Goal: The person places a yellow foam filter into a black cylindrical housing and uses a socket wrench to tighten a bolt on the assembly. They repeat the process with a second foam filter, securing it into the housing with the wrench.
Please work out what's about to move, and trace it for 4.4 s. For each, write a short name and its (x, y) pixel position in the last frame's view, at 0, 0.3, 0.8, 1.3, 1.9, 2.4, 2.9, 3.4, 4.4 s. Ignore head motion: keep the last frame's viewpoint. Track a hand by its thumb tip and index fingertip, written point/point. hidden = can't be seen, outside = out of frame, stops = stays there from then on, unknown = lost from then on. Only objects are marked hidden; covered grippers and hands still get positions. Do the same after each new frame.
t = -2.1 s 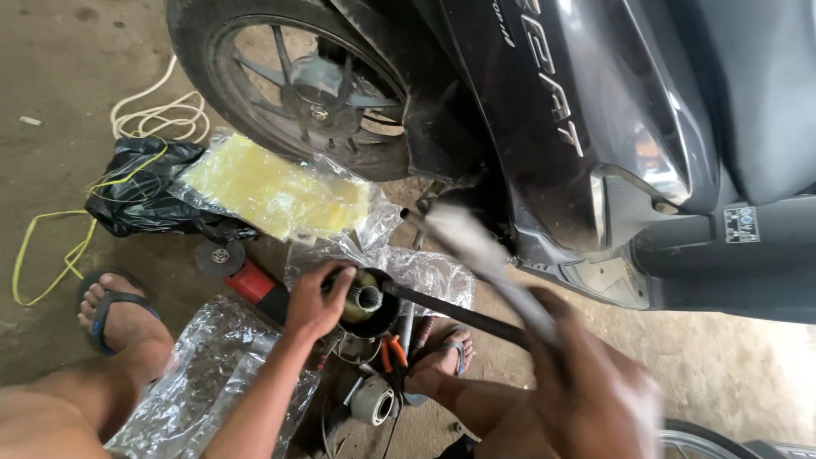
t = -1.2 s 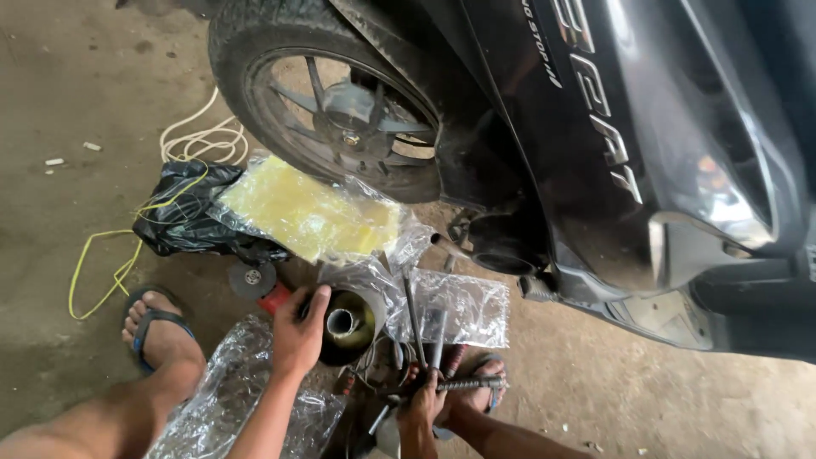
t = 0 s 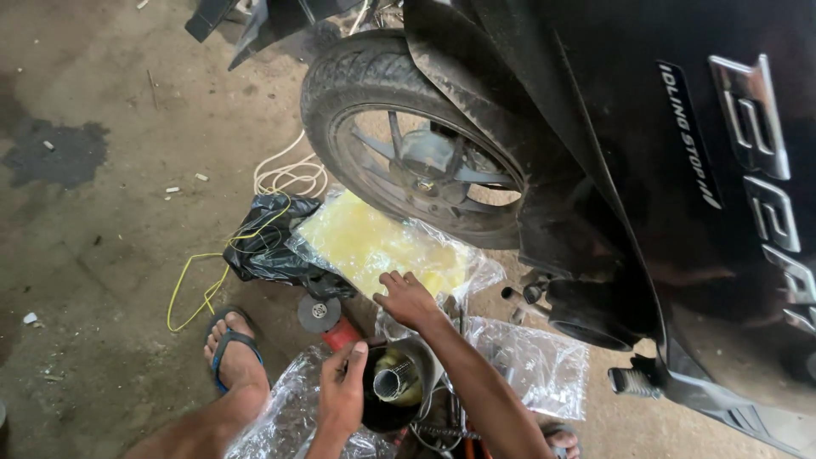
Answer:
black cylindrical housing: (393, 382) (390, 383) (400, 383) (417, 395) (407, 378) (439, 396) (421, 387) (414, 382) (413, 381)
yellow foam sheet: (385, 252) (382, 256) (397, 295) (495, 402) (488, 391) (476, 406) (475, 403) (466, 365) (473, 355)
clear plastic bag: (405, 259) (403, 262) (419, 303) (487, 393) (485, 389) (481, 404) (481, 394) (465, 368) (466, 356)
left hand: (361, 350)/(374, 350) (362, 348)/(372, 360) (371, 342)/(372, 319) (391, 352)/(407, 324) (412, 365)/(404, 326) (458, 403)/(452, 345) (435, 343)/(431, 334) (407, 331)/(398, 317) (410, 327)/(398, 315)
right hand: (388, 302)/(384, 298) (391, 298)/(390, 292) (476, 315)/(476, 305) (563, 355)/(559, 357) (550, 359)/(552, 358) (483, 390)/(475, 379) (532, 374)/(521, 358) (474, 410)/(470, 386) (483, 376)/(485, 381)

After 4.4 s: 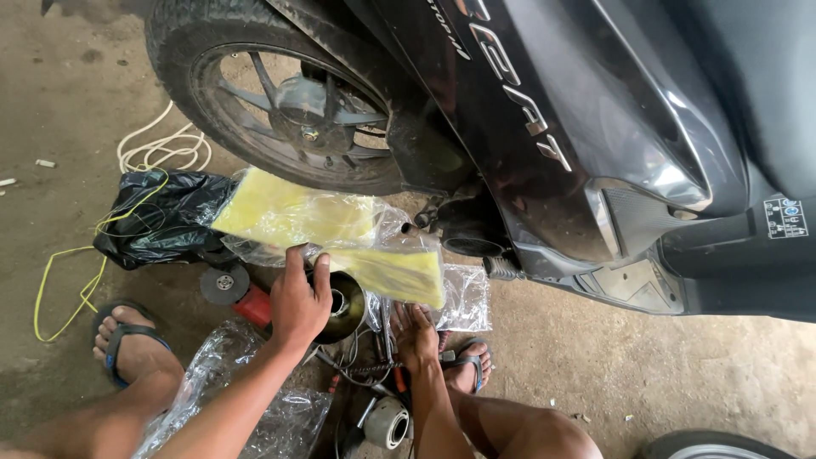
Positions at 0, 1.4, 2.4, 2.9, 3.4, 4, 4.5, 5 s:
black cylindrical housing: (340, 307) (343, 308) (344, 306) (340, 300) (329, 297) (343, 306) (355, 306) (357, 313)
yellow foam sheet: (393, 274) (404, 264) (402, 262) (437, 297) (493, 322) (469, 339) (449, 274) (454, 270)
clear plastic bag: (385, 274) (395, 256) (380, 254) (382, 240) (359, 265) (344, 324) stops
left hand: (329, 259)/(317, 251) (328, 258)/(318, 250) (332, 256)/(322, 252) (318, 251)/(314, 247) (289, 246)/(282, 239) (326, 262)/(318, 241) (359, 279)/(350, 246) (358, 275)/(358, 258)
right hand: (416, 305)/(419, 308) (437, 306)/(439, 305) (419, 302)/(424, 304) (456, 326)/(464, 332) (542, 351)/(549, 356) (491, 335)/(496, 318) (521, 306)/(529, 297) (536, 301)/(545, 292)

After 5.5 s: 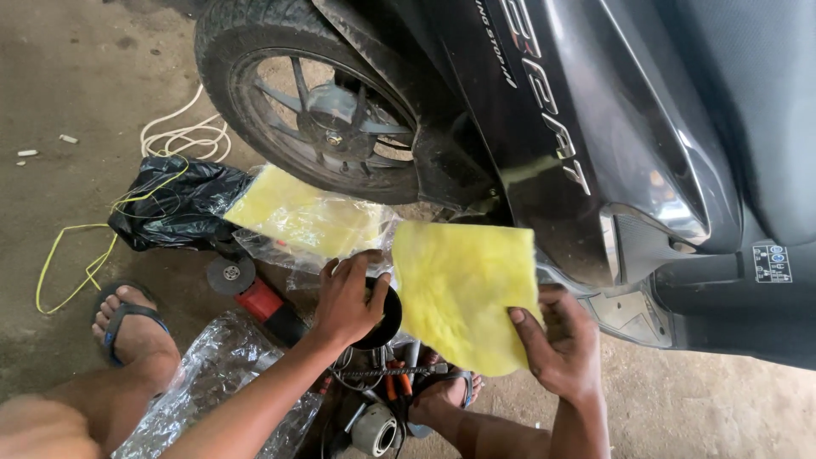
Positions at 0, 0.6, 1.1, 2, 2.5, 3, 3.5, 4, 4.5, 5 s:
black cylindrical housing: (380, 316) (380, 316) (374, 324) (377, 319) (381, 317) (367, 312) (370, 314) (373, 312) (383, 325) (389, 333)
yellow foam sheet: (467, 293) (508, 314) (459, 311) (404, 314) (449, 288) (420, 293) (429, 305) (419, 328) (426, 294) (421, 288)
left hand: (383, 280)/(378, 262) (375, 275)/(384, 267) (386, 279)/(380, 260) (390, 288)/(383, 262) (381, 275)/(382, 264) (388, 292)/(384, 276) (382, 295)/(393, 276) (387, 300)/(402, 278) (404, 308)/(395, 272) (399, 296)/(388, 278)
right hand: (514, 318)/(518, 308) (595, 320)/(593, 288) (513, 307)/(515, 306) (399, 320)/(414, 304) (473, 294)/(477, 278) (445, 298)/(449, 286) (461, 298)/(460, 287) (442, 330)/(438, 295) (442, 307)/(439, 284) (432, 291)/(461, 280)

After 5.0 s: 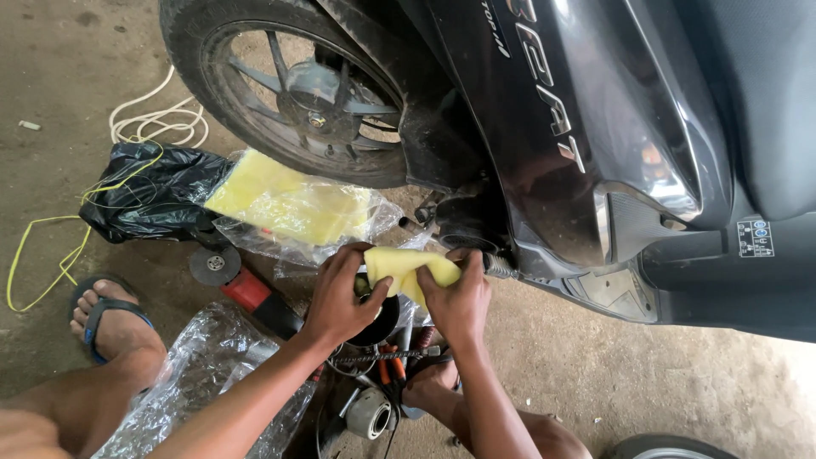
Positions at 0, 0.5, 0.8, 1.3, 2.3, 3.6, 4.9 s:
black cylindrical housing: (376, 319) (378, 315) (373, 313) (375, 314) (355, 317) (362, 323) (360, 316)
yellow foam sheet: (408, 272) (407, 263) (425, 270) (415, 297) (410, 300) (374, 317) (357, 298)
left hand: (386, 280)/(374, 263) (390, 296)/(388, 273) (359, 283)/(369, 254) (374, 282)/(377, 272) (360, 327)/(328, 291) (373, 337)/(349, 306) (356, 327)/(332, 295)
right hand: (420, 275)/(449, 263) (382, 275)/(423, 252) (431, 277)/(446, 245) (421, 297)/(417, 274) (417, 304)/(425, 269) (357, 344)/(371, 308) (374, 345)/(378, 298)

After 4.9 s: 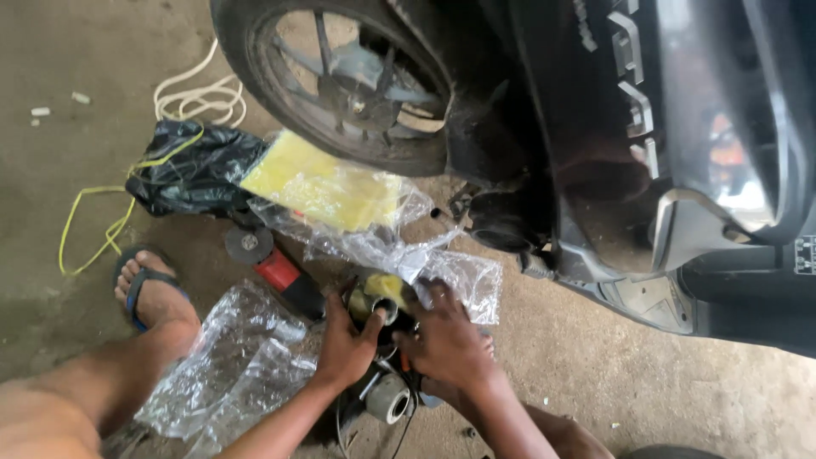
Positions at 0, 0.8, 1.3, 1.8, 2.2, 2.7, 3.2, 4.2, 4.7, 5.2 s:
black cylindrical housing: (383, 306) (371, 292) (381, 291) (341, 254) (328, 254) (343, 258) (351, 261) (392, 303) (392, 299) (399, 305)
T-handle socket wrench: (403, 342) (403, 342) (407, 342) (421, 344) (441, 336) (457, 352) (590, 354) (495, 350) (451, 281) (450, 256)
left hand: (379, 317)/(356, 284) (378, 287)/(329, 274) (377, 296)/(359, 272) (334, 254)/(317, 236) (322, 259)/(300, 238) (335, 261)/(321, 240) (343, 267)/(333, 245) (393, 309)/(369, 268) (394, 308)/(366, 267) (397, 309)/(376, 268)
right hand: (397, 336)/(403, 290) (421, 319)/(422, 309) (402, 356)/(392, 337) (396, 353)/(401, 343) (438, 337)/(433, 354) (449, 371)/(448, 366) (597, 359)/(607, 340) (528, 354)/(534, 331) (432, 342)/(464, 319) (451, 298)/(454, 284)

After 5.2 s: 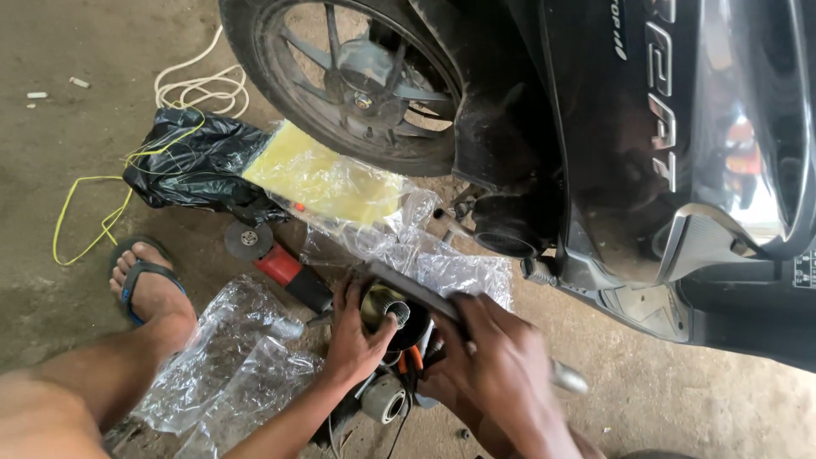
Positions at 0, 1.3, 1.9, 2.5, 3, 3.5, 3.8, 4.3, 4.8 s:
black cylindrical housing: (394, 315) (387, 306) (392, 308) (380, 296) (391, 308) (400, 319) (397, 321) (400, 329) (387, 317)
T-handle socket wrench: (449, 312) (481, 323) (471, 315) (466, 307) (479, 327) (491, 329) (490, 326) (444, 340) (461, 320)
left hand: (392, 319)/(371, 276) (390, 313)/(362, 271) (388, 314)/(363, 272) (380, 301)/(353, 265) (392, 315)/(366, 274) (399, 326)/(375, 283) (396, 327)/(372, 285) (400, 334)/(371, 286) (387, 325)/(362, 282)
right hand: (447, 318)/(451, 303) (474, 332)/(478, 313) (465, 327)/(467, 313) (462, 316)/(464, 308) (475, 333)/(483, 322) (489, 337)/(495, 328) (484, 336)/(485, 326) (436, 355)/(441, 336) (455, 337)/(459, 312)

